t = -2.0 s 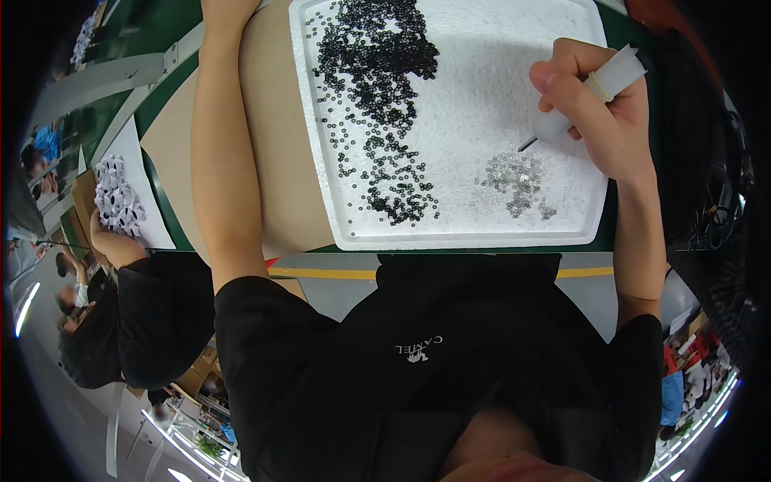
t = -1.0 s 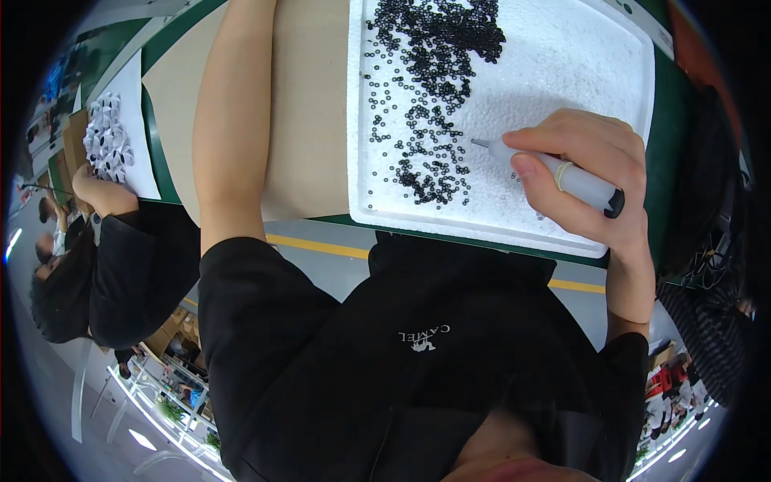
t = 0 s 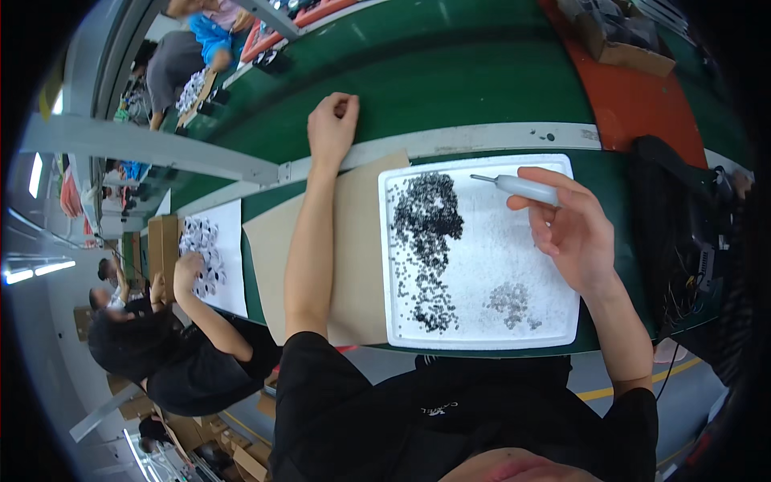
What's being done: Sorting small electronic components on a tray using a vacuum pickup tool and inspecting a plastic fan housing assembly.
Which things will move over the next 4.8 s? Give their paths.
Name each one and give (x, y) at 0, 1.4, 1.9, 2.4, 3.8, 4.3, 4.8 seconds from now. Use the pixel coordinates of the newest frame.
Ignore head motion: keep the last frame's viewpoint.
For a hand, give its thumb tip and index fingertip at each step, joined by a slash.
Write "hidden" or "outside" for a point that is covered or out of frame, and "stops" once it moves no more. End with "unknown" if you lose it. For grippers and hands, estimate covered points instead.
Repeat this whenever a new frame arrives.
white pen-shaped pickup tool: (522, 188) (525, 219) (531, 218) (534, 218) (611, 192) (603, 196) (592, 175)
black fan housing with red wire: hidden (474, 147) (461, 139) (456, 133) (520, 198) (554, 200) (545, 220)
white fan impeller: hidden hidden hidden hidden hidden (537, 194) (541, 223)
left hand: (352, 99)/(347, 97) (442, 98)/(457, 122) (438, 89)/(465, 114) (431, 87)/(449, 106) (435, 140)/(521, 149) (563, 245)/(550, 167) (525, 273)/(527, 199)
right hand: (563, 185)/(520, 168) (524, 228)/(520, 202) (527, 228)/(524, 201) (530, 229)/(527, 199) (616, 217)/(601, 167) (634, 206)/(568, 164) (587, 240)/(544, 164)

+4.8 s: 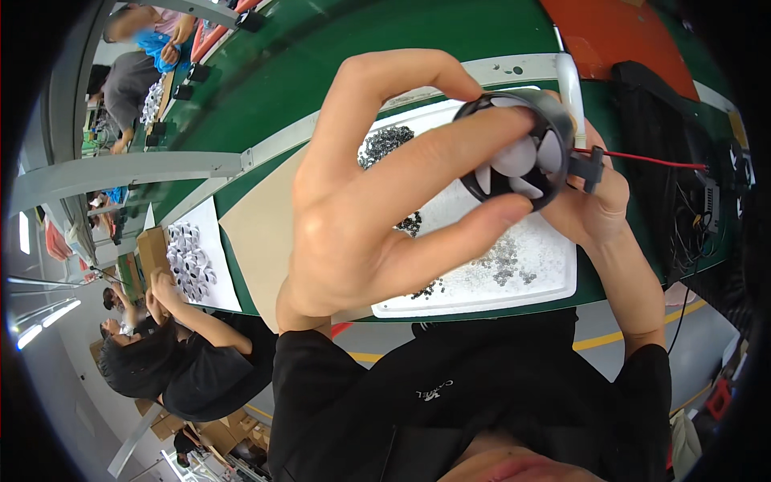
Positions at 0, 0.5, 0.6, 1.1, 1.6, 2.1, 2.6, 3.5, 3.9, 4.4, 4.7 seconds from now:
white pen-shaped pickup tool: (570, 94) (566, 98) (560, 95) (570, 93) (568, 90) (581, 83) (586, 82) (592, 88) (587, 86) (583, 90) (577, 90)
black fan housing with red wire: (518, 148) (520, 174) (523, 184) (529, 170) (524, 161) (535, 157) (532, 141) (529, 146) (529, 138) (521, 141) (524, 148)
white fan impeller: (513, 153) (517, 183) (521, 192) (510, 182) (509, 168) (520, 161) (517, 141) (507, 149) (511, 138) (498, 146) (503, 157)
left hand: (500, 215)/(483, 121) (464, 227)/(472, 171) (468, 234)/(477, 181) (475, 212)/(478, 158) (477, 199)/(482, 153) (496, 182)/(492, 163) (481, 169)/(479, 126) (482, 174)/(473, 143) (477, 165)/(467, 135) (486, 171)/(489, 126) (485, 173)/(492, 135)
right hand: (575, 169)/(512, 90) (557, 187)/(512, 101) (561, 189)/(511, 104) (577, 191)/(517, 95) (570, 169)/(518, 92) (571, 174)/(541, 104) (586, 167)/(535, 84) (583, 176)/(546, 87) (575, 158)/(532, 86) (570, 153)/(550, 108) (572, 161)/(523, 88)

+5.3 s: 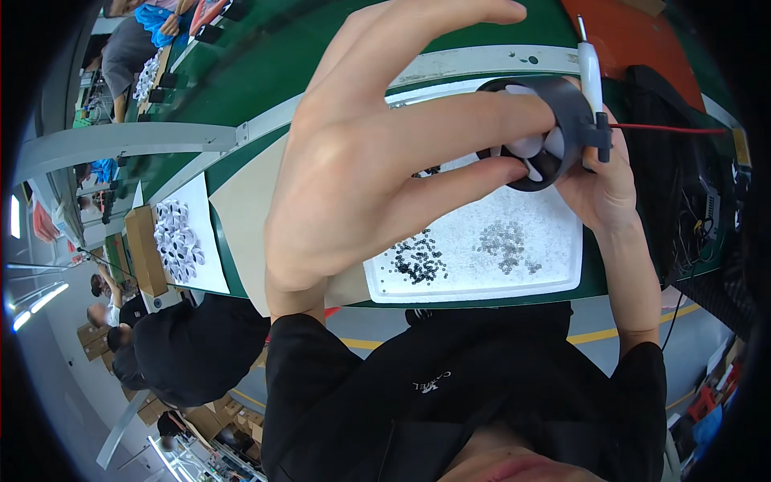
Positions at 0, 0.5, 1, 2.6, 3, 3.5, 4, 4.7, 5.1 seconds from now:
white pen-shaped pickup tool: (590, 81) (566, 89) (570, 87) (588, 84) (593, 85) (598, 76) (589, 48) (598, 67) (598, 72)
black fan housing with red wire: (545, 130) (529, 144) (527, 134) (532, 104) (534, 106) (550, 90) (566, 97) (563, 113) (558, 131)
white fan impeller: (525, 140) (508, 152) (508, 146) hidden (505, 109) (494, 82) (448, 87) (556, 222) (580, 250)
left hand: (510, 170)/(533, 140) (499, 165)/(526, 143) (486, 162)/(515, 130) unknown
right hand: (580, 145)/(532, 82) (573, 135)/(522, 88) (572, 133)/(525, 90) (570, 107)/(548, 94) (577, 111)/(549, 89) (597, 97)/(555, 79) (632, 111)/(569, 71) (636, 129)/(566, 79) (630, 142)/(567, 89)

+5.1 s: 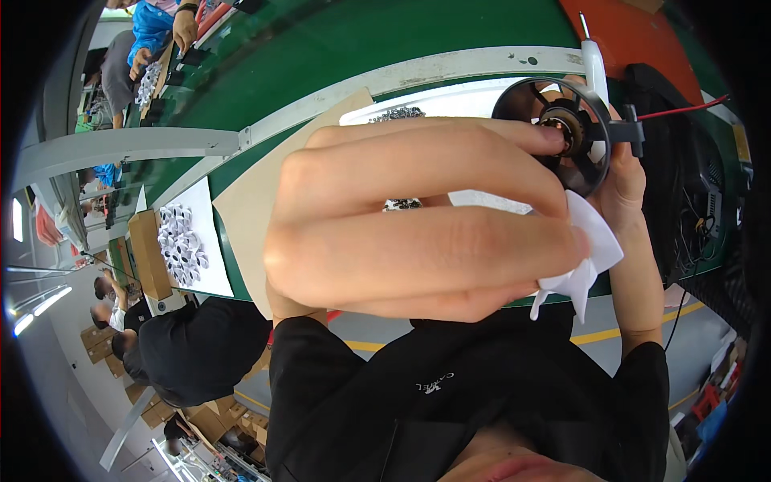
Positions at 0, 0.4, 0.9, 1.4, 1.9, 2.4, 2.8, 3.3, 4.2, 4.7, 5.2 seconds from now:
white pen-shaped pickup tool: (596, 72) (594, 72) (608, 70) (634, 86) (639, 97) (636, 94) (627, 98) (535, 137) (514, 138) (517, 144) (513, 129)
black fan housing with red wire: (557, 133) (547, 119) (563, 100) (567, 107) (556, 114) (560, 101) (563, 81) (413, 48) (470, 66) (478, 78) (466, 69)
white fan impeller: (578, 253) (571, 221) (439, 88) (529, 106) (521, 110) (530, 95) (545, 58) hidden hidden hidden hidden
left hand: (516, 249)/(551, 225) (518, 236)/(543, 204) (456, 184)/(475, 61) (465, 129)/(484, 46) (472, 124)/(503, 90) (494, 118)/(513, 89) (528, 126)/(538, 51) outside/(415, 9) (466, 33)/(455, 43) (505, 62)/(462, 57) (472, 40)/(455, 53)
right hand: (629, 143)/(566, 90) (604, 123)/(556, 86) (630, 106)/(566, 70) (606, 136)/(594, 83) (567, 150)/(608, 124) (579, 142)/(600, 111) (604, 101)/(568, 76) (540, 149)/(519, 146) (512, 150)/(499, 143) (507, 154)/(501, 142) (521, 125)/(510, 179)

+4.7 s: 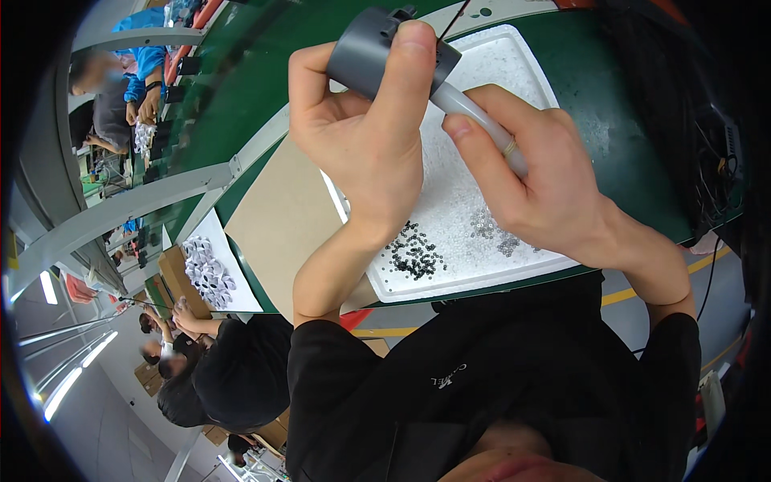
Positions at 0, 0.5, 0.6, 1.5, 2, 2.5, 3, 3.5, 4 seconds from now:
white pen-shaped pickup tool: (472, 117) (453, 104) (447, 113) (508, 64) (497, 27) (634, 232) (634, 28) (558, 1) (578, 47)
black fan housing with red wire: (392, 63) (375, 58) (356, 58) (351, 57) (350, 68) outside hidden hidden hidden
left hand: (411, 35)/(371, 45) (363, 27)/(363, 44) (308, 19)/(338, 31) (285, 36)/(322, 22) (280, 36)/(331, 32) unknown
right hand: (461, 132)/(456, 118) (461, 99)/(466, 161) (457, 107)/(471, 162) (515, 59)/(488, 104) (505, 32)/(497, 74) (632, 226)/(632, 153) (627, 50)/(617, 5) (518, 27)/outside (527, 24)/(540, 27)

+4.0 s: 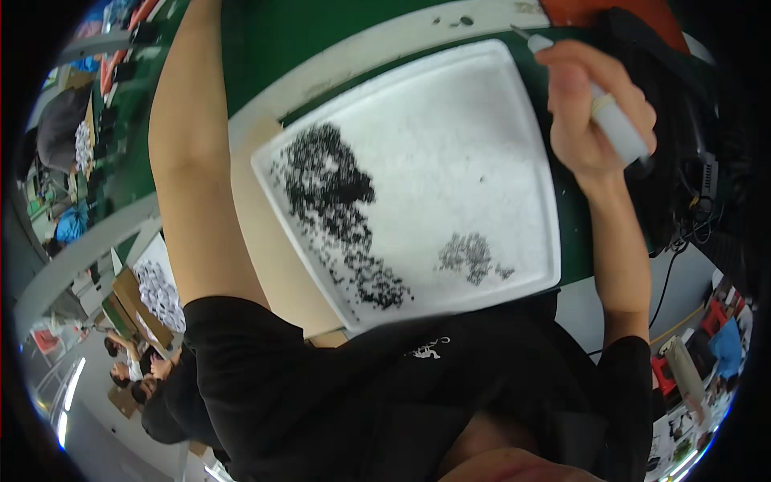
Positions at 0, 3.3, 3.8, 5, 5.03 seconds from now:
white pen-shaped pickup tool: (590, 94) (445, 266) (410, 203) (458, 154) (459, 153)
black fan housing with red wire: hidden hidden (166, 121) (348, 89) (355, 90)
left hand: outside (191, 119)/(175, 118) (136, 136)/(144, 113) (343, 42)/(318, 64) (353, 43)/(322, 64)
right hand: (536, 55)/(547, 58) (420, 273)/(415, 260) (426, 239)/(392, 186) (469, 174)/(476, 133) (472, 173)/(479, 133)

